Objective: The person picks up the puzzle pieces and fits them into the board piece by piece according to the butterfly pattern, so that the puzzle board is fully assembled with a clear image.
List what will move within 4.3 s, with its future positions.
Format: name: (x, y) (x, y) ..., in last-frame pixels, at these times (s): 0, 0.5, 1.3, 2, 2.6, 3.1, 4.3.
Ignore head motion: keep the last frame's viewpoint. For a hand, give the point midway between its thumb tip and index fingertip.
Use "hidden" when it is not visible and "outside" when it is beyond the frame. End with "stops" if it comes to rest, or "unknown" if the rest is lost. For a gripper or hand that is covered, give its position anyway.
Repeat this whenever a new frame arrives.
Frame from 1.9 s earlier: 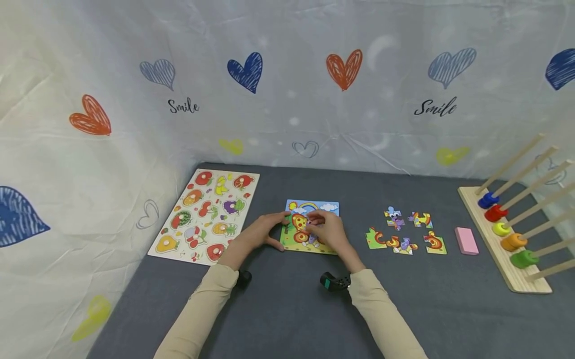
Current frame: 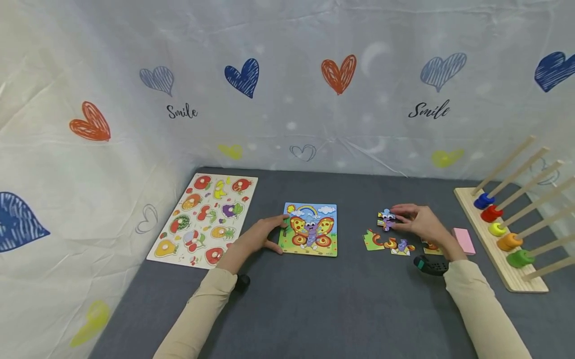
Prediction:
butterfly face puzzle piece: (387, 219) (388, 220) (363, 223) (326, 226) (311, 228) stops
right hand: (390, 219) (390, 221) (368, 222) (330, 224) (313, 226) (309, 228) (308, 229)

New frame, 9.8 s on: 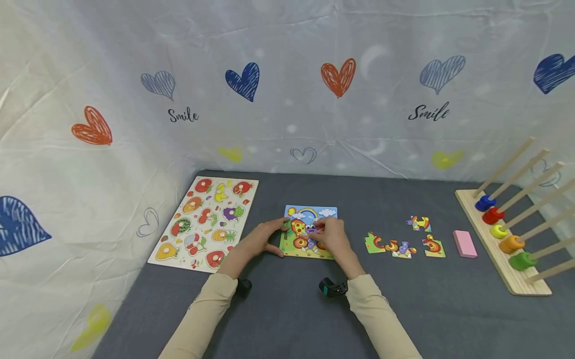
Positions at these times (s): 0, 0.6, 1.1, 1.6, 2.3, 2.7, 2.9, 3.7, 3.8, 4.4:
right hand: (308, 231) (306, 233) (308, 231) (341, 224) (425, 223) (423, 222) (422, 222) (423, 221) (423, 220) (416, 224)

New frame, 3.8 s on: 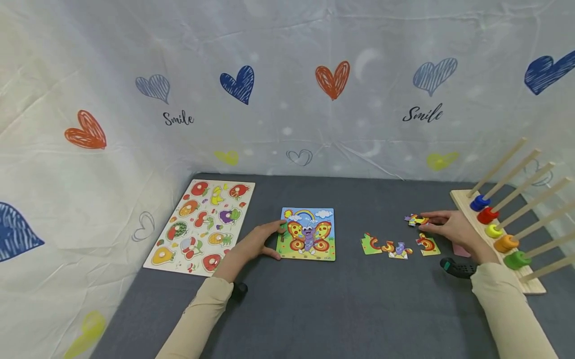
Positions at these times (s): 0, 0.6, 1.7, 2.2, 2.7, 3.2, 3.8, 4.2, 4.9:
yellow and purple upper wing puzzle piece: (417, 220) (406, 223) (324, 230) stops
green corner puzzle piece with orange arc: (371, 244) (371, 244) (371, 244) (371, 244) (371, 244) (371, 244) (343, 239) (310, 246) (292, 246)
right hand: (419, 221) (412, 224) (326, 231) (321, 233) (331, 228) (368, 246) (343, 241) (307, 245) (285, 250)

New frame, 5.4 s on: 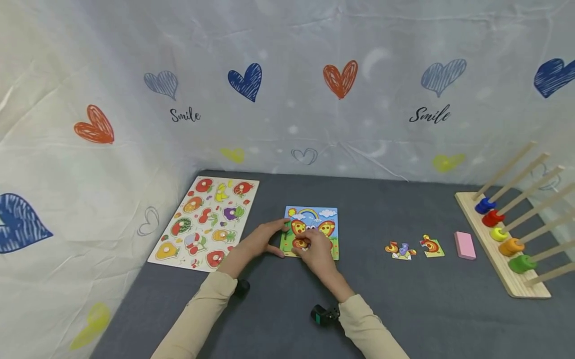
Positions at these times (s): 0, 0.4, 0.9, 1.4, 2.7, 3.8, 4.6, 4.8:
purple butterfly body puzzle piece: (402, 251) (402, 251) (402, 251) (401, 249) (361, 247) (312, 244) stops
right hand: (292, 244) (308, 236) (404, 245) (401, 249) (362, 247) (308, 245) stops

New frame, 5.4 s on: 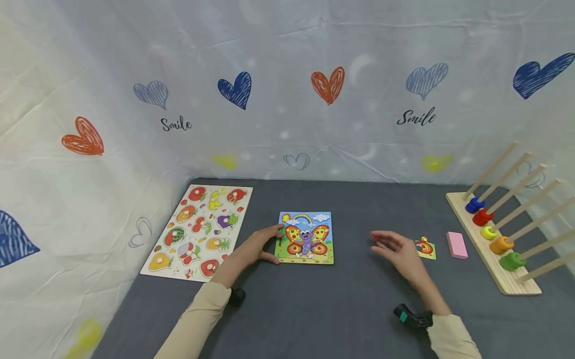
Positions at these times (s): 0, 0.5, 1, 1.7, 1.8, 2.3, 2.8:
corner puzzle piece with round orange wing: (426, 249) (427, 247) (408, 248) (355, 250) (348, 249) (321, 250) (320, 250)
right hand: (371, 242) (427, 246) (410, 250) (355, 252) (348, 251) (321, 252) (318, 252)

